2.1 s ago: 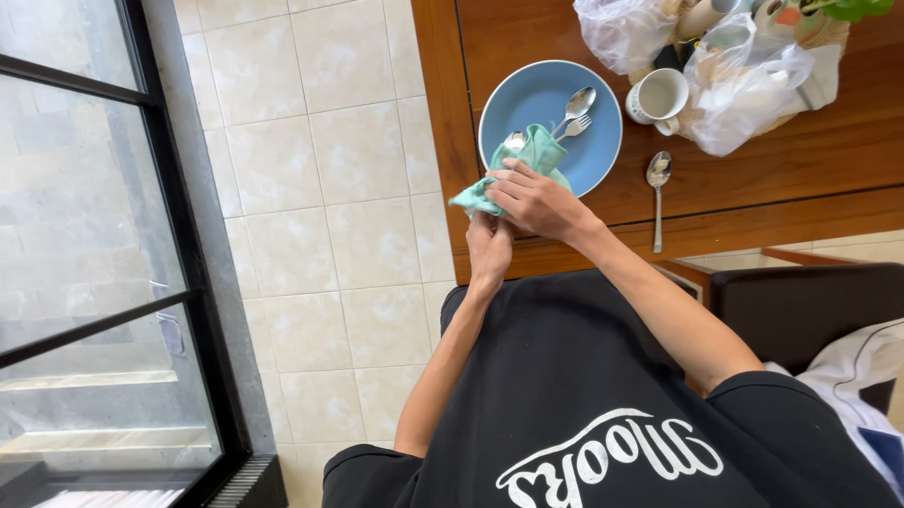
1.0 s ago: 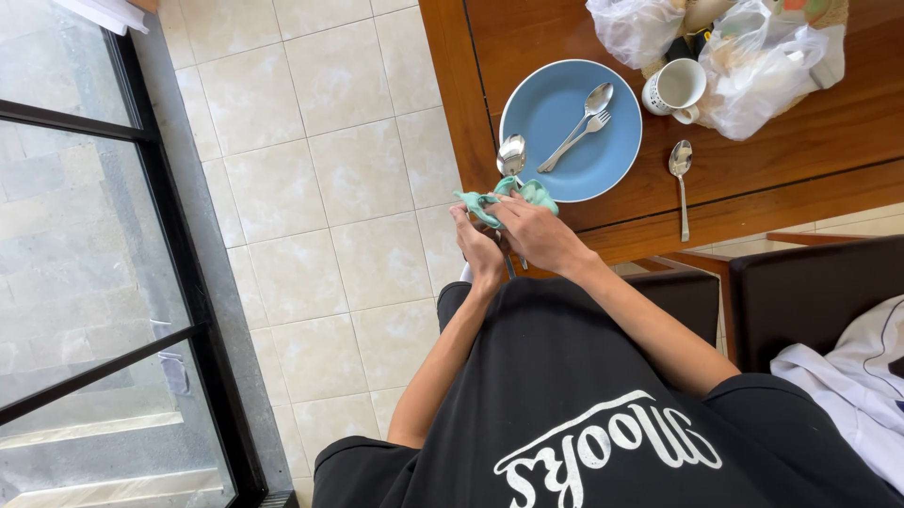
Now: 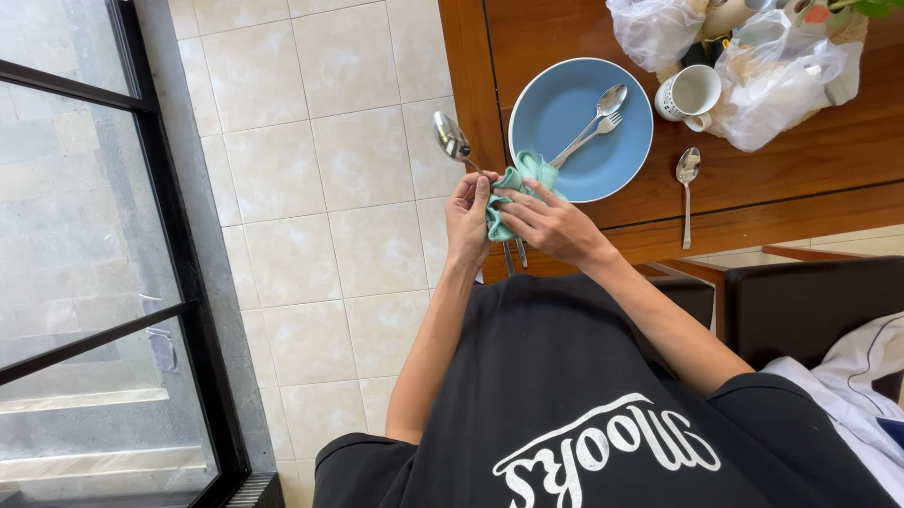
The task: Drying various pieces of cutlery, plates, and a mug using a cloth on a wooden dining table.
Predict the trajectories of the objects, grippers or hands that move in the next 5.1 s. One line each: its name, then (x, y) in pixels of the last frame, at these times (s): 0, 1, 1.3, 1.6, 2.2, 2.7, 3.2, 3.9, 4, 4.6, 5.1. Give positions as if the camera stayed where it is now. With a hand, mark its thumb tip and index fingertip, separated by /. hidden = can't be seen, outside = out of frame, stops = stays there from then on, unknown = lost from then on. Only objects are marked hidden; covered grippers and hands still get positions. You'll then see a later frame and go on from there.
mint green cloth: (514, 195) (489, 142) (478, 170) (472, 176) (486, 222) (487, 223) (487, 235) (488, 210) (489, 203) (507, 223) (547, 150)
steel spoon: (477, 168) (493, 175) (491, 177) (481, 185) (451, 184) (452, 181) (452, 185) (447, 178) (451, 179) (464, 181) (490, 199)
left hand: (480, 179)/(490, 179) (494, 190)/(508, 202) (488, 198)/(500, 209) (486, 198)/(494, 185) (454, 193)/(464, 182) (457, 189)/(461, 187) (452, 188)/(459, 190) (449, 175)/(454, 179) (460, 178)/(465, 180) (467, 180)/(473, 185) (493, 200)/(500, 207)
right hand: (514, 220)/(504, 210) (509, 158)/(490, 132) (504, 174)/(484, 157) (495, 195)/(476, 166) (512, 246)/(482, 227) (509, 237)/(486, 218) (502, 252)/(484, 226) (505, 218)/(494, 186) (505, 215)/(499, 179) (506, 227)/(512, 191) (561, 146)/(574, 122)

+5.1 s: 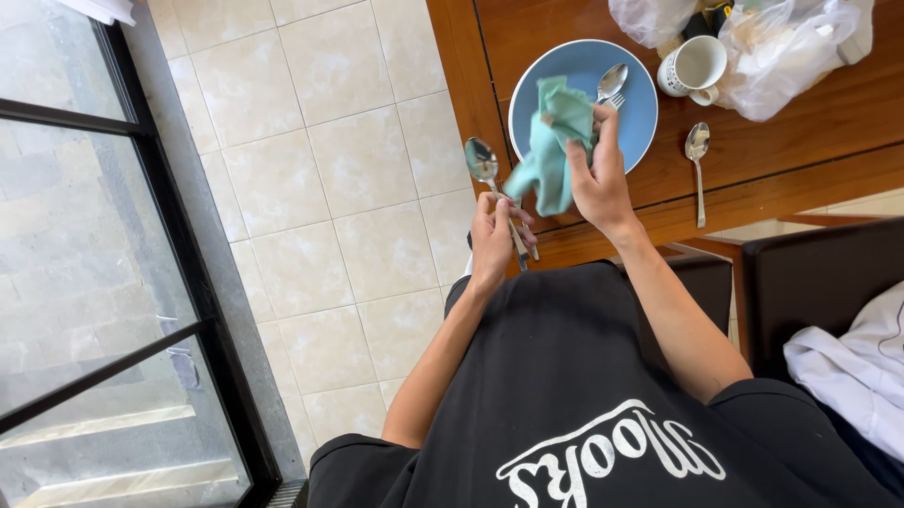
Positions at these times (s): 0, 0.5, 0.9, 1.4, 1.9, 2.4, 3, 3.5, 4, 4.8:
mint green cloth: (554, 144) (526, 180) (532, 187) (596, 169) (683, 165) (784, 165) (787, 135) (764, 141) (712, 132) (525, 157)
steel spoon: (499, 199) (522, 215) (531, 219) (597, 209) (656, 189) (682, 180) stops
steel fork: (605, 111) (605, 111) (605, 111) (605, 111) (605, 111) (605, 111) (605, 111) (597, 131) (591, 143) (535, 196)
left hand: (501, 199)/(509, 206) (529, 215)/(542, 221) (539, 218)/(556, 223) (599, 219)/(611, 224) (663, 184)/(673, 188) (692, 184)/(680, 184) (613, 132)/(604, 124) (592, 138)/(588, 139) (591, 154)/(590, 161) (531, 209)/(538, 208)
right hand: (568, 139)/(580, 113) (553, 196)/(529, 165) (549, 210)/(533, 182) (612, 180)/(599, 154) (704, 179)/(691, 158) (799, 159)/(792, 148) (809, 128)/(786, 113) (794, 136)/(766, 117) (763, 122)/(727, 99) (543, 177)/(531, 151)

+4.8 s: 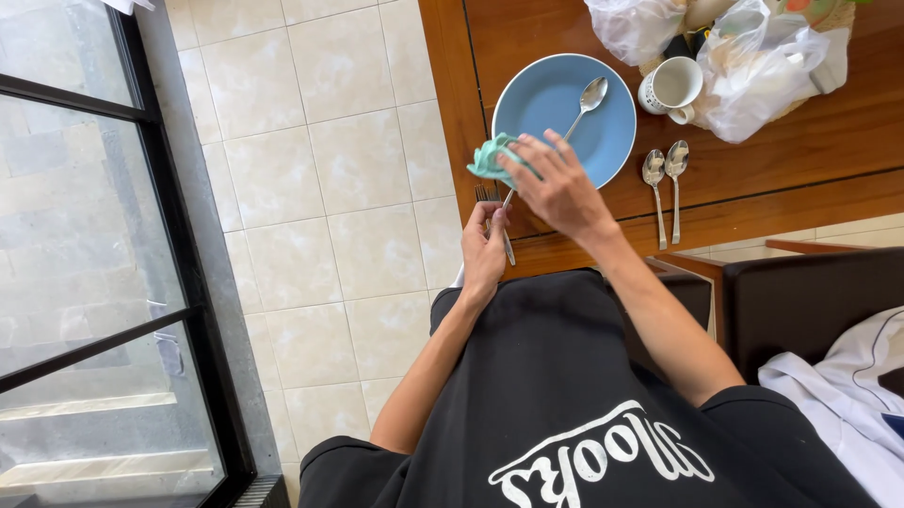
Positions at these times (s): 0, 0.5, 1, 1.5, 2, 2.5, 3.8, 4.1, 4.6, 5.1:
mint green cloth: (494, 158) (485, 166) (454, 205) (499, 164) (458, 194) (454, 210) (455, 203) (461, 167) (505, 166) (492, 193)
steel fork: (507, 199) (501, 202) (488, 188) (494, 214) (478, 193) (477, 187) (483, 195) (481, 202) (516, 204) (527, 184)
left hand: (501, 210)/(509, 211) (485, 205)/(502, 206) (428, 215)/(470, 218) (493, 221)/(500, 233) (464, 207)/(489, 227) (432, 218)/(473, 225) (444, 222)/(475, 246) (447, 215)/(476, 241) (490, 201)/(508, 238) (487, 203)/(511, 236)
right hand: (512, 179)/(500, 153) (507, 181)/(487, 163) (485, 217)/(458, 212) (508, 170)/(501, 151) (489, 209)/(466, 197) (468, 237)/(444, 217) (469, 209)/(452, 199) (466, 180)/(459, 160) (510, 184)/(507, 163) (496, 210)/(491, 196)

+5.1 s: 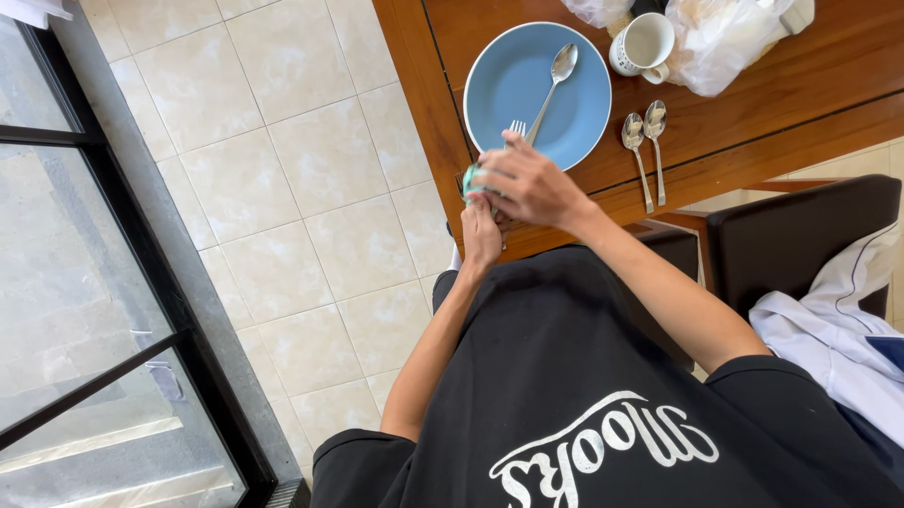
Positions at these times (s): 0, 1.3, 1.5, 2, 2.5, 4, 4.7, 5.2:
mint green cloth: (473, 181) (580, 216) (583, 206) (612, 173) (656, 158) (635, 85) (617, 97) (586, 110)
steel fork: (507, 165) (457, 216) (464, 224) (472, 224) stops
steel spoon: (549, 93) (549, 93) (549, 93) (549, 93) (547, 100) (626, 153) (621, 144) (573, 158)
left hand: (469, 192)/(498, 220) (460, 224)/(462, 232) (473, 232)/(469, 241) (534, 160)/(523, 157) (553, 119)/(545, 121) (632, 165)/(634, 171) (621, 155)/(623, 159) (575, 170)/(574, 175)
right hand: (480, 198)/(472, 184) (599, 180)/(582, 184) (596, 168)/(579, 177) (638, 139)/(603, 138) (678, 130)/(651, 125) (634, 89)/(633, 78) (619, 103)/(615, 91) (585, 132)/(580, 115)

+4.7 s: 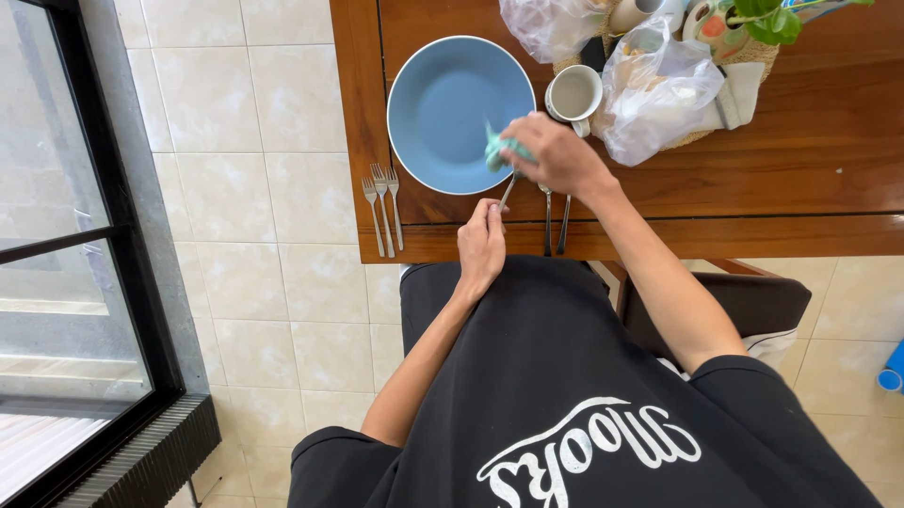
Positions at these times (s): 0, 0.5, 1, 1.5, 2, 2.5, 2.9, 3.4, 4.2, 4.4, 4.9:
mint green cloth: (504, 148) (464, 154) (371, 186) (339, 203) (322, 195) (326, 198) (349, 199) (362, 240) (349, 219) (347, 215) (340, 222)
steel spoon: (507, 193) (455, 193) (382, 187) (355, 187) (349, 163) (330, 179) (328, 184) (317, 201) (307, 191) (309, 191) (308, 203)
left hand: (495, 205)/(501, 208) (449, 206)/(450, 209) (378, 212)/(383, 214) (340, 210)/(352, 208) (353, 208)/(357, 194) (363, 202)/(367, 190) (359, 199)/(364, 193) (262, 147)/(295, 156) (253, 138)/(279, 149) (257, 140)/(284, 153) (259, 154)/(287, 166)
right hand: (502, 156)/(506, 141) (460, 174)/(457, 157) (382, 207)/(376, 191) (346, 221)/(338, 198) (344, 216)/(312, 201) (346, 225)/(319, 200) (356, 211)/(355, 187) (347, 235)/(351, 221) (354, 228)/(324, 205) (350, 226)/(320, 204) (335, 237)/(300, 226)

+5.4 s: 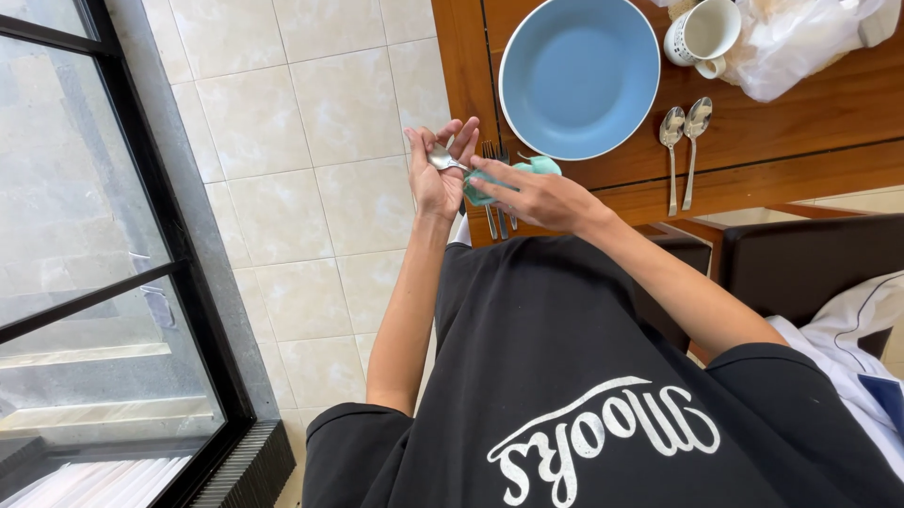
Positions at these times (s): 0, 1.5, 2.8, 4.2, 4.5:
mint green cloth: (500, 182) (496, 164) (495, 191) (747, 211) (746, 191)
steel spoon: (469, 171) (474, 155) (446, 163) (665, 167) (672, 159)
left hand: (404, 132)/(431, 147) (465, 146)/(482, 126) (431, 147)/(436, 117) (678, 161)/(660, 162) (684, 149)/(664, 153)
right hand: (496, 205)/(470, 180) (503, 169)/(497, 140) (493, 210)/(472, 181) (746, 193)/(740, 182) (737, 176)/(727, 166)

